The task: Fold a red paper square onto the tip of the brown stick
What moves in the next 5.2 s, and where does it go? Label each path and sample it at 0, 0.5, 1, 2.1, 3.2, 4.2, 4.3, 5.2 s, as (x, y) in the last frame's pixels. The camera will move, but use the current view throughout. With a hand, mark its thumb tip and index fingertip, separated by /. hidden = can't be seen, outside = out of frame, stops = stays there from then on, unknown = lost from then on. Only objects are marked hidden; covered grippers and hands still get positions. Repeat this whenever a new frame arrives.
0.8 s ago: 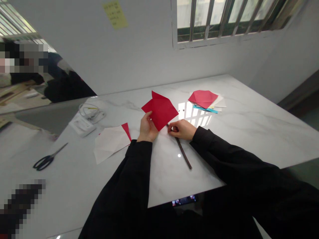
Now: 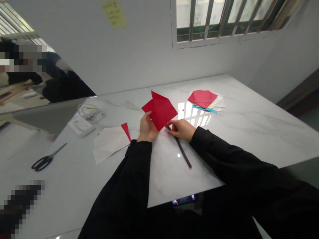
right hand: (169, 132)/(167, 128) (173, 132)/(167, 128) (174, 132)/(166, 127) (171, 132)/(166, 128) (171, 131)/(167, 131) (172, 131)/(167, 131) (172, 131)/(167, 131) (182, 114)/(179, 109)

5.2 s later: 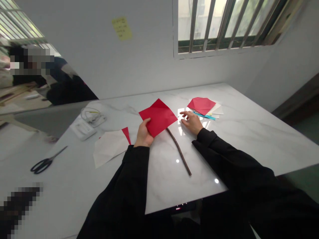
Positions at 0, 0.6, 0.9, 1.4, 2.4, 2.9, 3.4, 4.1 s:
red paper square: (158, 118) (158, 120) (164, 118) (169, 122) (173, 115) (172, 117) (174, 114) (174, 112)
left hand: (152, 119)/(152, 116) (150, 119)/(150, 116) (155, 117)/(156, 116) (162, 116)/(162, 116) (164, 117)/(163, 111) (159, 116)/(159, 115) (162, 115)/(163, 115) (158, 112)/(165, 114)
right hand: (182, 120)/(179, 115) (176, 122)/(174, 123) (184, 124)/(183, 125) (176, 124)/(177, 123) (180, 118)/(182, 119) (178, 122)/(180, 122) (179, 120)/(181, 120) (180, 119)/(182, 119)

